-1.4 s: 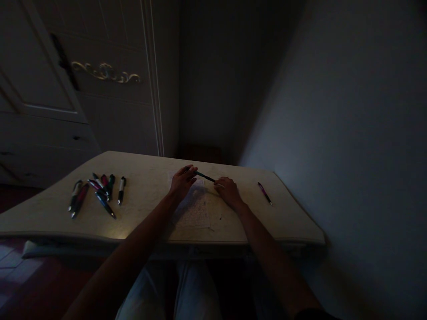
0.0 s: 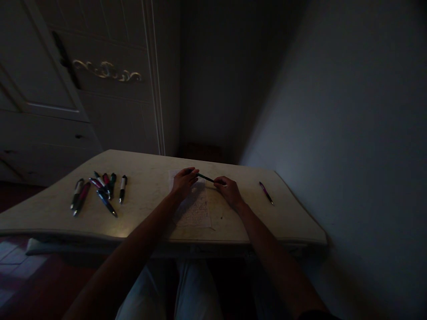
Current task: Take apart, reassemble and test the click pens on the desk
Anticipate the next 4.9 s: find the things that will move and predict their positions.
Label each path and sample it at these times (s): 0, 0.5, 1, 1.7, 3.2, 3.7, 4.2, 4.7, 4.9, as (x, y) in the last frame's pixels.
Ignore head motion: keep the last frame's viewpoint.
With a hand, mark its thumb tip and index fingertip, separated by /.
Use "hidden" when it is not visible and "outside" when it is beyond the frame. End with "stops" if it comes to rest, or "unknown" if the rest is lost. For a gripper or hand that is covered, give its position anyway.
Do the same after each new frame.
green click pen: (203, 177) (205, 176) (207, 174) (206, 175) (209, 175) (208, 174) (179, 178) stops
left hand: (198, 170)/(194, 169) (198, 171)/(193, 167) (200, 168)/(196, 167) (198, 169)/(194, 171) (202, 172)/(199, 172) (196, 168)/(194, 163) (171, 161)/(175, 159) (173, 165)/(181, 156) (175, 164)/(184, 157)
right hand: (215, 184)/(214, 183) (216, 182)/(215, 182) (219, 179)/(218, 180) (219, 179)/(218, 181) (223, 178)/(222, 181) (217, 182)/(216, 185) (221, 174)/(214, 183) stops

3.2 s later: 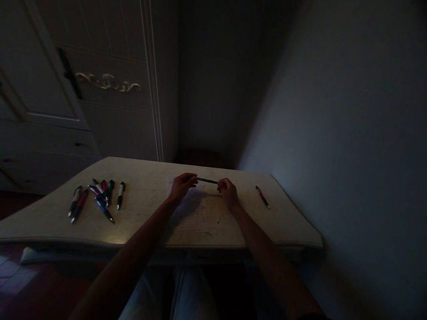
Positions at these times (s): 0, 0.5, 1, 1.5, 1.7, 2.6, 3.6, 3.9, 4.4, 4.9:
green click pen: (206, 180) (204, 179) (177, 184) (180, 186) (180, 184) (190, 193) (192, 195) stops
left hand: (198, 178)/(196, 177) (193, 174)/(191, 169) (168, 168)/(173, 166) (170, 171)/(178, 162) (172, 171)/(181, 163) (183, 177)/(192, 170) (185, 179)/(195, 171) (183, 178)/(193, 170) stops
right hand: (219, 183)/(219, 186) (213, 187)/(213, 190) (217, 179)/(211, 188) (216, 180)/(210, 190) stops

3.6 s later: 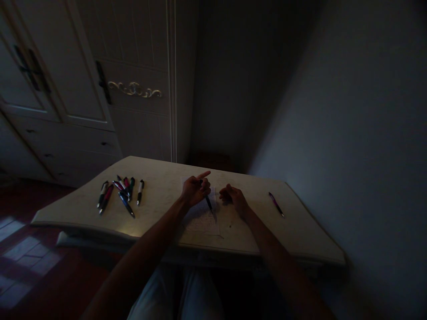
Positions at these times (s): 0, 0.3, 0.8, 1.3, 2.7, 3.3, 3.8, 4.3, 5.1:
green click pen: (206, 196) (205, 196) (205, 196) (206, 197) (203, 197) (202, 197) (206, 194) (213, 188) (280, 193)
left hand: (200, 180)/(209, 173) (198, 179)/(207, 172) (199, 180)/(208, 172) (198, 178)/(207, 170) (196, 179)/(201, 171) (194, 178)/(198, 172) (197, 174)/(202, 172) (202, 173)/(210, 170) (201, 173)/(208, 170)
right hand: (228, 184)/(221, 194) (227, 184)/(221, 193) (227, 184)/(221, 194) (227, 184)/(221, 194) (228, 185)/(221, 194) (228, 185)/(221, 194) (221, 191)/(218, 196) (217, 197)/(218, 198) (278, 203)/(280, 207)

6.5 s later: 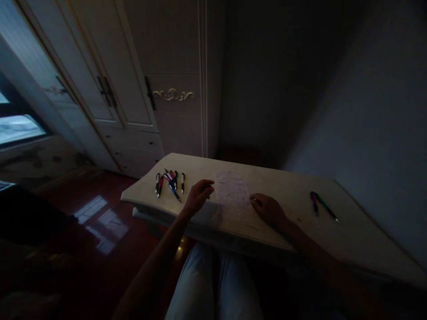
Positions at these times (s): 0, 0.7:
left hand: (212, 188)/(213, 183) (175, 201)/(172, 202)
right hand: (252, 201)/(249, 199) (240, 187)/(237, 186)

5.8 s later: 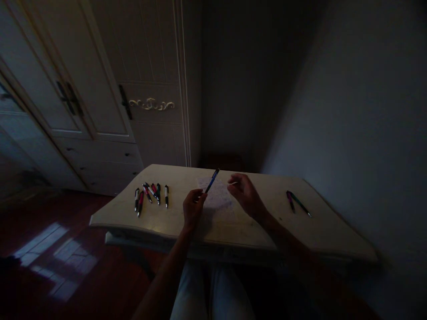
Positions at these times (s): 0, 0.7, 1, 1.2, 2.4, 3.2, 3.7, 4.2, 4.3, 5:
blue click pen: (211, 182) (224, 171) (221, 176) (223, 177) (222, 178) (222, 176) (220, 176) (222, 176) (221, 176) (218, 176)
left hand: (206, 194)/(203, 191) (222, 174)/(218, 172) (224, 174)/(222, 174) (223, 177)/(220, 174) (221, 174)/(218, 181) (219, 173)/(215, 174) (216, 170)/(213, 179) (217, 172)/(214, 174) stops

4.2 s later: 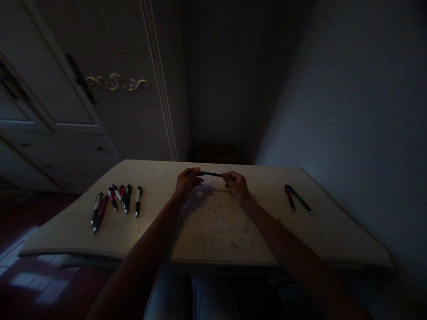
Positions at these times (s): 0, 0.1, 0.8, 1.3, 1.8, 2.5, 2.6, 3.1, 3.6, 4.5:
left hand: (201, 169)/(198, 171) (201, 169)/(198, 171) (198, 169)/(195, 169) (202, 171)/(200, 170) (203, 172)/(202, 170) (203, 172)/(203, 169) (203, 172)/(203, 169) (204, 172)/(204, 169) (205, 172)/(205, 170) (210, 177)/(211, 173)
right hand: (222, 173)/(223, 179) (221, 175)/(222, 177) (230, 177)/(231, 179) (230, 177)/(230, 176) (233, 181)/(228, 180) (236, 183)/(229, 182) (237, 183)/(230, 183) (237, 183)/(232, 180) (225, 183)/(224, 178) (216, 189)/(215, 191)

